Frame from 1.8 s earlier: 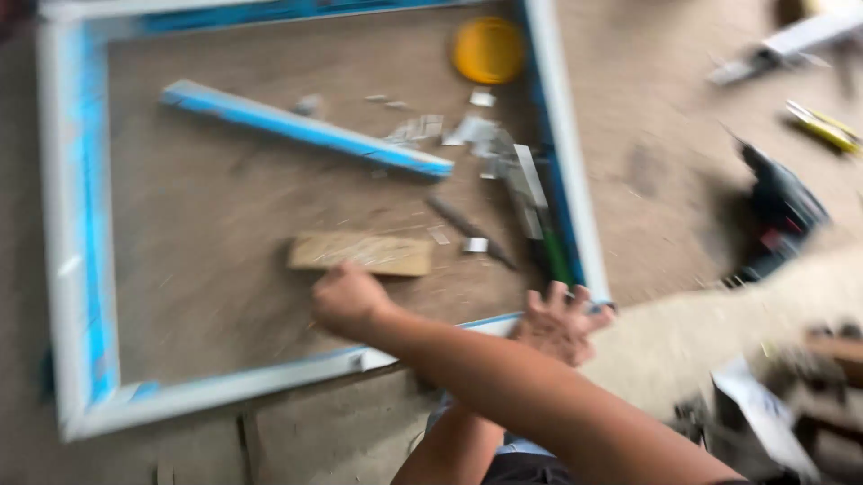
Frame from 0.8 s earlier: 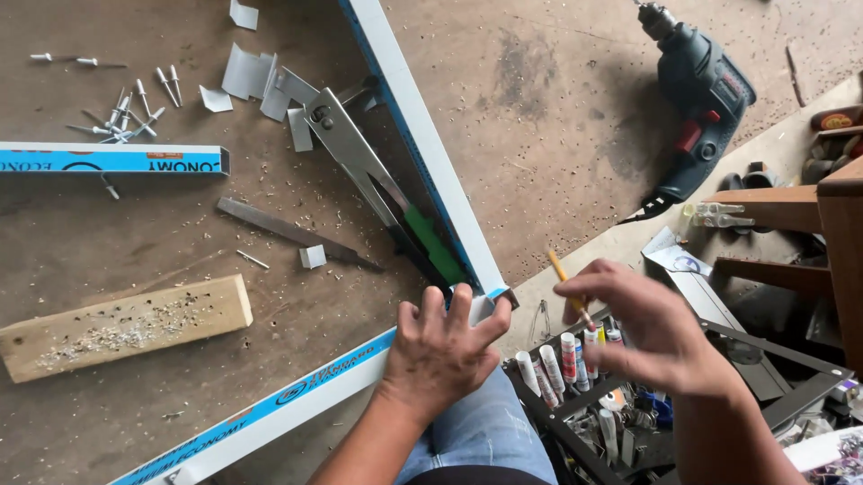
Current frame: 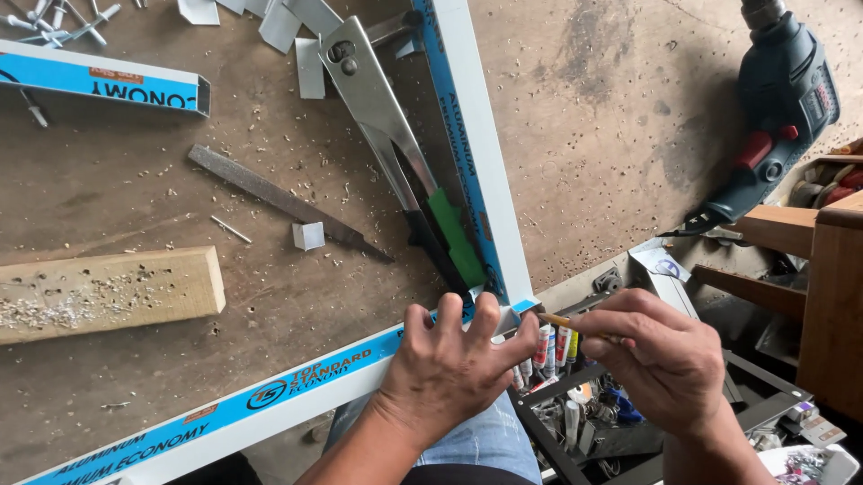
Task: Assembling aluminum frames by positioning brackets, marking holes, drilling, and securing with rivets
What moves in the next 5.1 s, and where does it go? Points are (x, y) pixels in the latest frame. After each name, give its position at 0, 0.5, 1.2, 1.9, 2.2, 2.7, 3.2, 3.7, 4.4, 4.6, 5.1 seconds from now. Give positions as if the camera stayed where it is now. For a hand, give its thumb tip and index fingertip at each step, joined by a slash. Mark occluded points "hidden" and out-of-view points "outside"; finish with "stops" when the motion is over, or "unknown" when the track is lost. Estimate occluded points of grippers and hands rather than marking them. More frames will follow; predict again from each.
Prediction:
short yellow pencil: (572, 325) (555, 319) (551, 324) (554, 329) (553, 327) (554, 326) (631, 329) (565, 306) hidden hidden hidden
left hand: (515, 340)/(527, 317) (498, 330)/(525, 314) (497, 337)/(525, 316) (492, 336)/(524, 314) (498, 338)/(524, 318) (499, 337)/(520, 318) (508, 349)/(525, 320) (501, 353)/(528, 318) (493, 358)/(530, 323) (509, 362)/(532, 330) (514, 378)/(536, 326)
right hand: (587, 336)/(577, 326) (564, 331)/(558, 320) (551, 331)/(545, 324) (550, 330)/(542, 324) (551, 330)/(543, 324) (550, 329)/(543, 323) (651, 318)/(638, 325) (530, 328)/(522, 277) (527, 325)/(520, 300) stops

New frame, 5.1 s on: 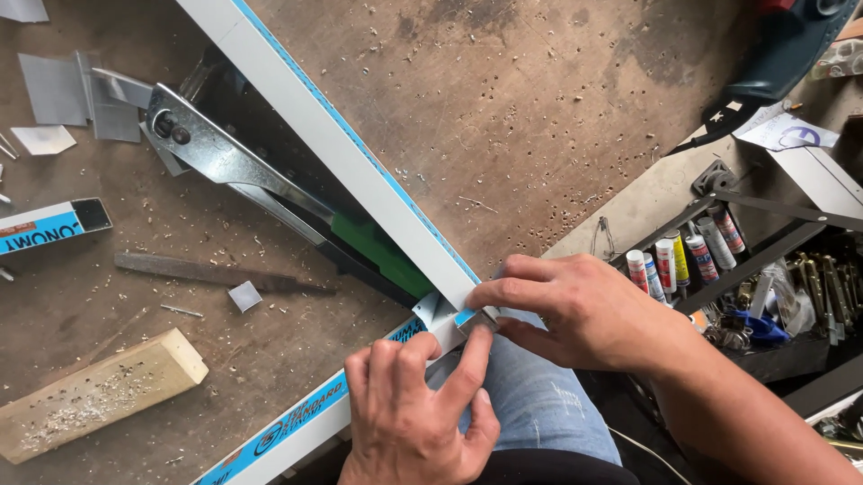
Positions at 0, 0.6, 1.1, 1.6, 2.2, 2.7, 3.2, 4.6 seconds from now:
left hand: (476, 391)/(484, 331) (467, 392)/(479, 322) (457, 375)/(481, 325) (464, 370)/(484, 322) (462, 362)/(482, 321) (457, 355)/(472, 326) (459, 359)/(465, 329) (459, 358)/(464, 332)
right hand: (492, 326)/(470, 303) (491, 323)/(469, 304) (494, 325)/(470, 302) (494, 320)/(469, 300) (495, 321)/(470, 304) (495, 317)/(471, 303) (498, 308)/(477, 295) (502, 308)/(476, 290)

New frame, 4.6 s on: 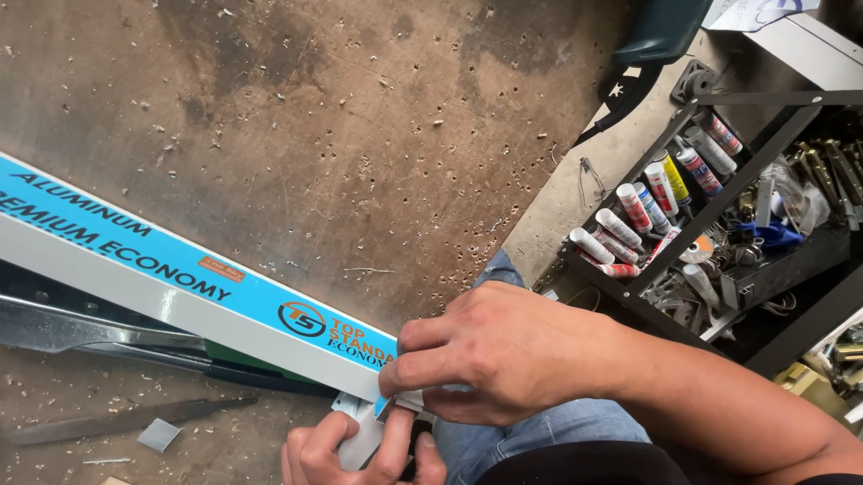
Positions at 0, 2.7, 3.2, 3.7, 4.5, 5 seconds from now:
small square aluminum tube offcut with blue film: (396, 404) hidden hidden (408, 388) (432, 365) (435, 363)
right hand: (418, 401)/(382, 391) (412, 385)/(420, 367) (416, 387)/(393, 378) (426, 384)/(399, 378) (475, 356)/(441, 353) (487, 342)/(453, 339)

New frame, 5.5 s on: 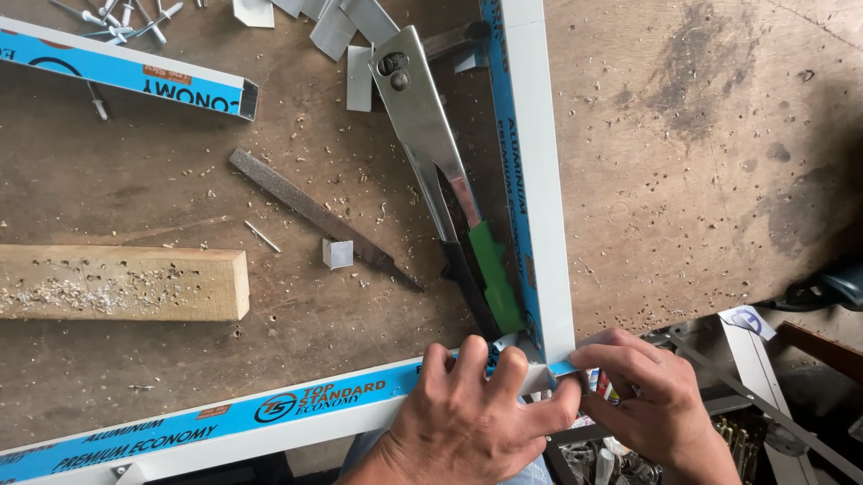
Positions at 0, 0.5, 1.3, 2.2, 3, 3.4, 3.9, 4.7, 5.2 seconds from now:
short yellow pencil: hidden hidden (656, 434) (581, 387) (567, 388) (564, 389) (606, 405) (640, 237) (640, 237)
left hand: (540, 399)/(567, 378) (546, 395)/(569, 380) (536, 386)/(565, 383) (537, 379)/(554, 377) (545, 380)/(541, 379) (571, 396)/(544, 379) (518, 376)/(551, 382) (535, 416)/(562, 381) (534, 411)/(569, 382)
right hand: (583, 385)/(577, 364) (576, 391)/(577, 360) (676, 440)/(729, 462) (596, 415)/(595, 395) (573, 406)/(578, 406) (575, 412)/(582, 413) (628, 425)/(622, 422) (594, 393)/(605, 361) (580, 410)/(568, 355)

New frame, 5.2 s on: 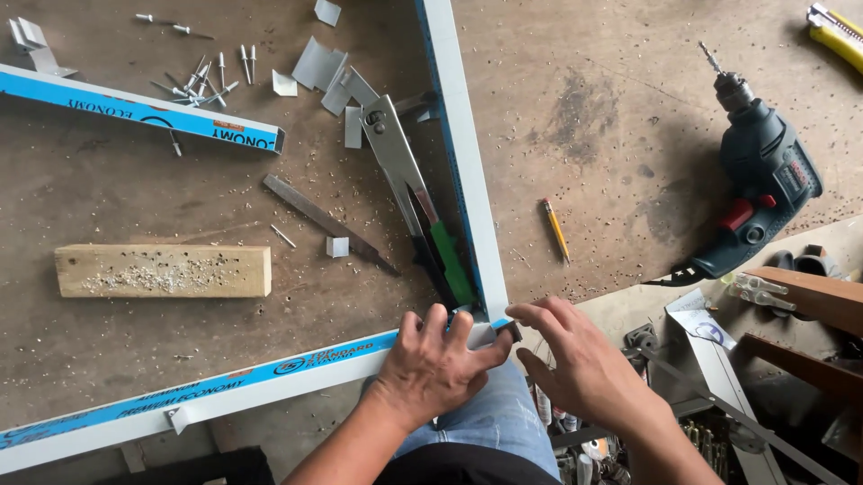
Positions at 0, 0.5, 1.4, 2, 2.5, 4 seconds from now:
dark teal electric drill: (766, 172) (766, 172) (766, 172) (758, 176) (826, 330) outside
small square aluminum tube offcut with blue film: (504, 329) (510, 331) (603, 239) stops
small aluminum angle bracket: hidden hidden hidden hidden (429, 269) (404, 279)
left hand: (486, 351)/(508, 326) (477, 357)/(507, 331) (487, 335)/(515, 320) (489, 332)/(513, 319) (422, 267)/(434, 267) (507, 336)/(471, 332)
right hand: (522, 355)/(510, 313) (509, 342)/(504, 323) (639, 245)/(672, 199) (737, 195)/(819, 172) (795, 374)/(796, 341) outside/(601, 464)

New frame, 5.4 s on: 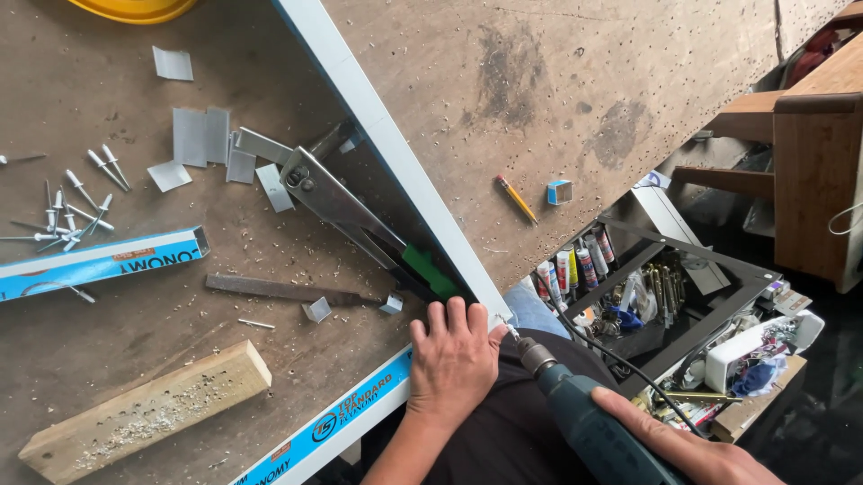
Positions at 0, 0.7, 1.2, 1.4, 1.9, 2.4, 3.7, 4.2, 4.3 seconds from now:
dark teal electric drill: (600, 431) (599, 432) (588, 422) (601, 419) (716, 237) (673, 87) (664, 94) stops
small aluminum angle bracket: (391, 306) (391, 306) (391, 306) (391, 306) (391, 306) (391, 306) (505, 323) hidden hidden
left hand: (505, 324)/(473, 327) (507, 324)/(473, 327) (504, 325)/(473, 326) (506, 325)/(474, 325) (504, 327)/(471, 325) (397, 351)/(392, 338) (510, 327)/(492, 322) (529, 317)/(496, 313) (525, 315)/(494, 310)
right hand: outside/(602, 382) outside/(600, 383) outside/(584, 374) (632, 475)/(602, 368) (690, 303)/(750, 206) (646, 144)/(707, 50) (557, 206)/(543, 168) (555, 206)/(545, 178) (555, 205)/(544, 178)

